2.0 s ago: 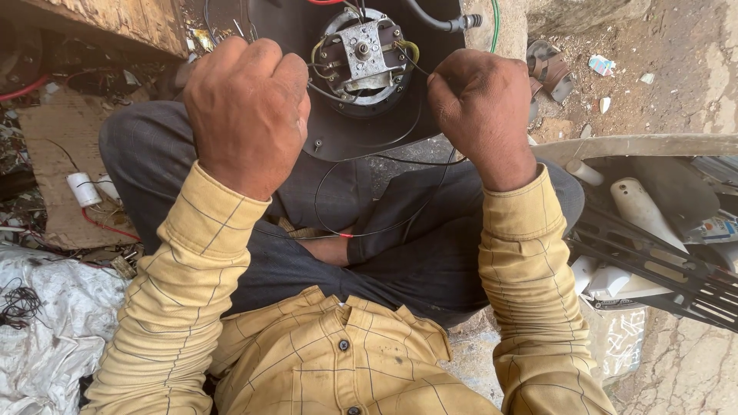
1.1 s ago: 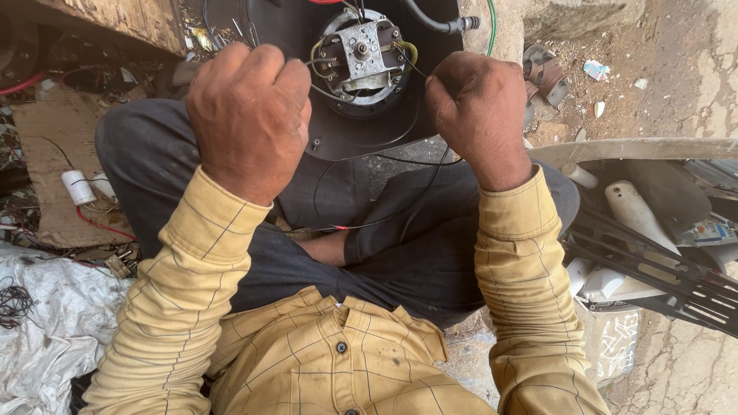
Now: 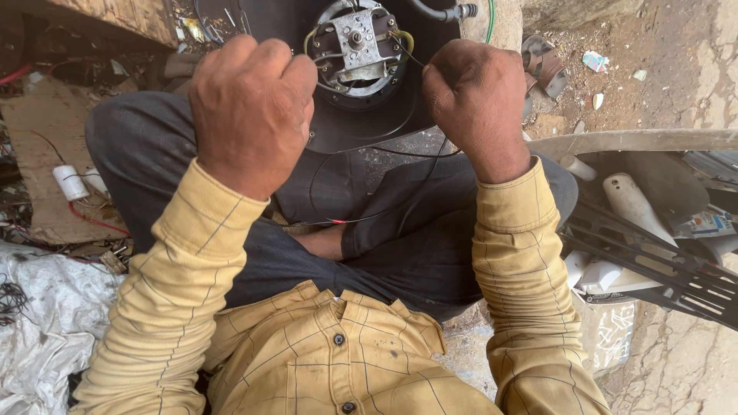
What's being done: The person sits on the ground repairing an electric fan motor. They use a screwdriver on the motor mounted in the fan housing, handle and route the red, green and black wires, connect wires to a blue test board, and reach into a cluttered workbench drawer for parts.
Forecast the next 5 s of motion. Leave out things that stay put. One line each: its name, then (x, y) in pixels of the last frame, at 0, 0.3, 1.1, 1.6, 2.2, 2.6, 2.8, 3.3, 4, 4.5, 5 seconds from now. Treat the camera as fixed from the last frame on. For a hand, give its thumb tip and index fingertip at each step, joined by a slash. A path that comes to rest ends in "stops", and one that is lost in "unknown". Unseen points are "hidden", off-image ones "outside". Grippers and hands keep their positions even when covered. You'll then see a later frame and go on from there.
test probe with black lead: (321, 58) (318, 55) (298, 56) (297, 57) (304, 58) (304, 56) (305, 57) (309, 56) (311, 57) (311, 57) (314, 64)
test probe with black lead: (420, 65) (420, 54) (409, 58) (409, 59) (412, 62) (412, 61) (397, 77) (409, 70) (416, 61) stops
left hand: (299, 90)/(288, 99) (291, 78)/(285, 92) (270, 73)/(258, 91) (268, 66)/(260, 86) (275, 69)/(267, 87) (277, 65)/(269, 85) (274, 68)/(268, 86) (275, 66)/(272, 81) (280, 62)/(277, 76) (281, 63)/(278, 77) (288, 64)/(282, 81)
right hand: (431, 64)/(433, 69) (434, 61)/(431, 40) (425, 68)/(419, 55) (425, 69)/(420, 55) (430, 73)/(424, 56) (428, 70)/(422, 55) (416, 84)/(413, 75) (431, 74)/(425, 65) (433, 72)/(425, 59) (436, 69)/(430, 58) (431, 64)/(428, 56)

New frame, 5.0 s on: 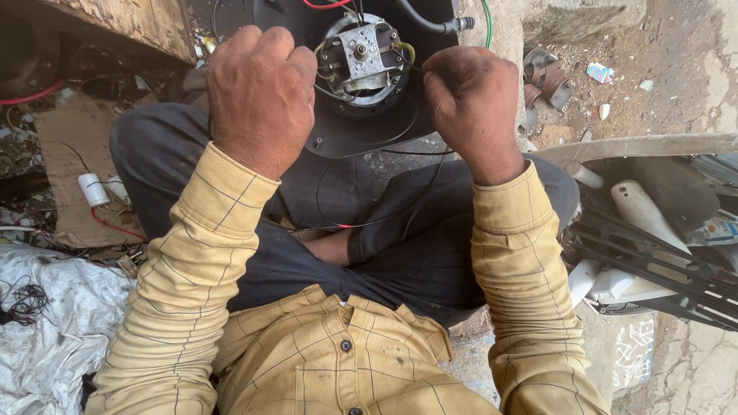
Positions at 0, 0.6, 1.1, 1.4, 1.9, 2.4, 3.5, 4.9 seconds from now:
test probe with black lead: (321, 74) (301, 63) outside outside outside outside (193, 16) outside
left hand: (297, 74)/(291, 89) (287, 74)/(278, 79) outside outside outside outside (195, 19)/(192, 17) outside
right hand: (432, 72)/(429, 65) (433, 74)/(432, 66) (432, 74)/(428, 65) (433, 75)/(430, 65) (431, 73)/(428, 64) (431, 74)/(429, 65) (434, 77)/(433, 66) (447, 75)/(444, 64)

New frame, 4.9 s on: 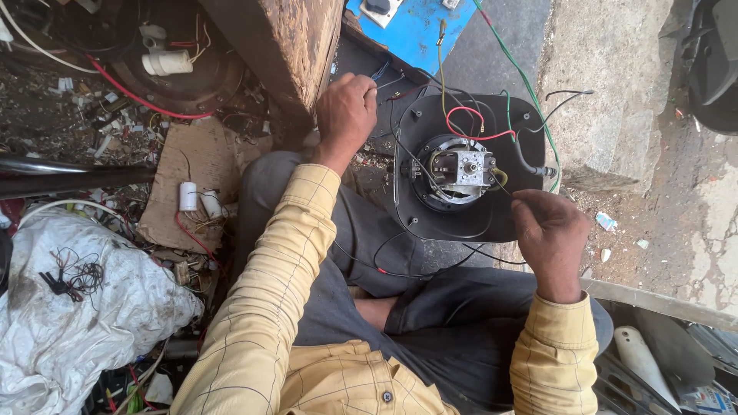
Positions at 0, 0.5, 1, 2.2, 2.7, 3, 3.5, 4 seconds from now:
test probe with black lead: (381, 86) (383, 83) (378, 85) (370, 86) (362, 96) (363, 113) (356, 105) (355, 101)
left hand: (373, 87)/(370, 88) (376, 87)/(375, 85) (370, 88)/(368, 85) (363, 92)/(361, 89) (353, 103)/(350, 105) (354, 116)/(348, 120) (349, 107)/(345, 110) (348, 108)/(344, 109)

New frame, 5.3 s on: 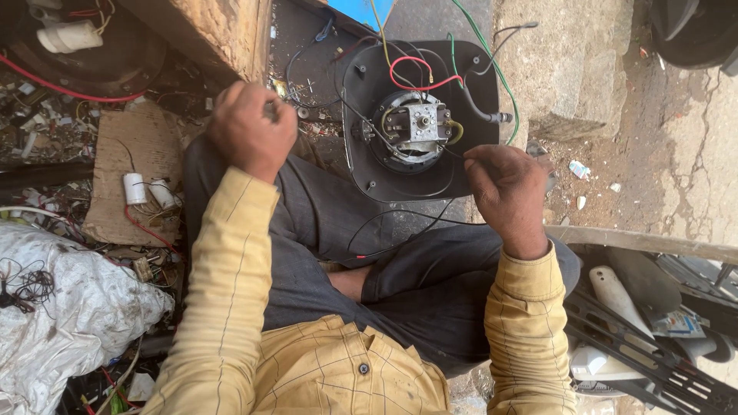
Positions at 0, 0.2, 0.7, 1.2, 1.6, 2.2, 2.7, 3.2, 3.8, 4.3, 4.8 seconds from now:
black motor housing with motor and wires: (419, 121) (419, 121) (419, 121) (419, 121) (419, 121) (419, 121) (419, 121) (419, 121) (416, 123) (417, 106) (414, 103)
test probe with black lead: (273, 112) (276, 143) (365, 138) (376, 128) (381, 131) (338, 149) (331, 200) (373, 193) (216, 133) (307, 114) (361, 77)
test probe with black lead: (459, 156) (458, 156) (457, 155) (456, 155) (453, 159) (471, 149) (429, 219) (378, 191) (217, 123) (315, 114) (365, 76)
left hand: (275, 99)/(271, 101) (281, 127)/(277, 131) (354, 146)/(347, 153) (363, 144)/(355, 150) (369, 141)/(362, 147) (321, 160)/(318, 158) (320, 198)/(330, 197) (367, 206)/(372, 191) (228, 153)/(233, 156) (316, 122)/(313, 114) (359, 84)/(358, 82)
right hand: (471, 162)/(470, 154) (471, 163)/(470, 155) (470, 161)/(468, 153) (469, 160)/(467, 154) (465, 163)/(464, 157) (485, 160)/(482, 152) (453, 205)/(448, 190) (374, 219)/(377, 206) (387, 197)/(385, 189) (384, 166)/(385, 161) (445, 171)/(427, 171)

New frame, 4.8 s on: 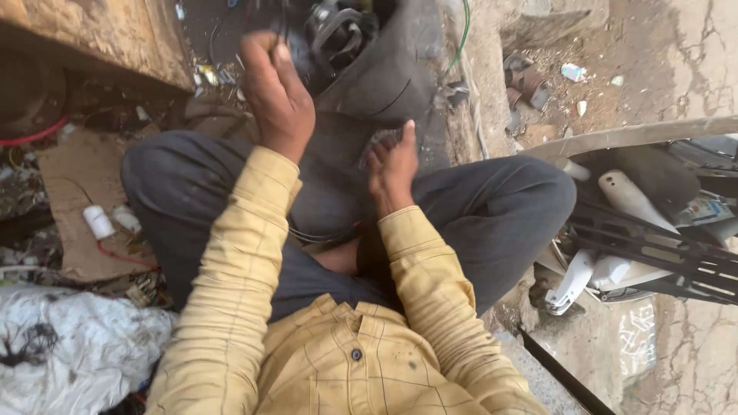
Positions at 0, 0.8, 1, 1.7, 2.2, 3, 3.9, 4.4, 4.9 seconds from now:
black motor housing with motor and wires: (357, 48) (370, 30) (369, 34) (378, 35) (381, 34) (379, 34) (354, 55) (366, 73) (367, 88)
test probe with black lead: (280, 35) (318, 58) (317, 57) (319, 54) (320, 50) (323, 39) (359, 89) (384, 123) (170, 120)
test probe with black lead: (285, 32) (322, 54) (321, 52) (326, 52) (328, 48) (333, 41) (368, 91) (391, 124) (191, 114)
left hand: (280, 44)/(280, 42) (348, 64)/(319, 59) (363, 70)/(321, 67) (374, 72)/(324, 64) (376, 72)/(326, 61) (380, 72)/(334, 59) (404, 119)/(396, 123) (406, 130)/(395, 119) (200, 134)/(227, 144)
right hand: (416, 115)/(400, 120) (451, 42)/(431, 47) (450, 42)/(425, 40) (456, 53)/(440, 47) (444, 70)/(438, 56) (450, 52)/(435, 42) (398, 112)/(379, 105) (392, 157)/(366, 148) (372, 164)/(358, 169)

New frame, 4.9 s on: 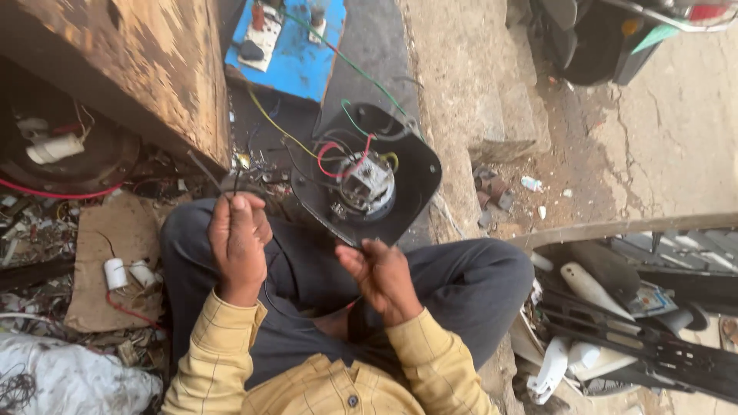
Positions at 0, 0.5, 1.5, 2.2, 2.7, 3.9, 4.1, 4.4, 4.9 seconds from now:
black motor housing with motor and wires: (367, 179) (360, 193) stops
test probe with black lead: (219, 187) (261, 178) (272, 234) (276, 201) (275, 195) (249, 196) hidden hidden hidden
test probe with black lead: (235, 184) (270, 177) (287, 231) (289, 198) (288, 194) (261, 194) hidden hidden hidden
left hand: (239, 199)/(256, 209) (275, 189)/(279, 199) (313, 244)/(287, 247) (312, 219)/(290, 222) (316, 213)/(291, 216) (283, 211)/(269, 207) (263, 192)/(248, 173) (275, 196)/(227, 165) (105, 204)/(55, 174)
right hand: (367, 238)/(354, 242) (353, 259)/(314, 294) outside (251, 77)/(261, 45) (273, 129)/(268, 109) (272, 22)/outside (361, 77)/(355, 37) (413, 153)/(421, 129) (455, 141)/(453, 147)

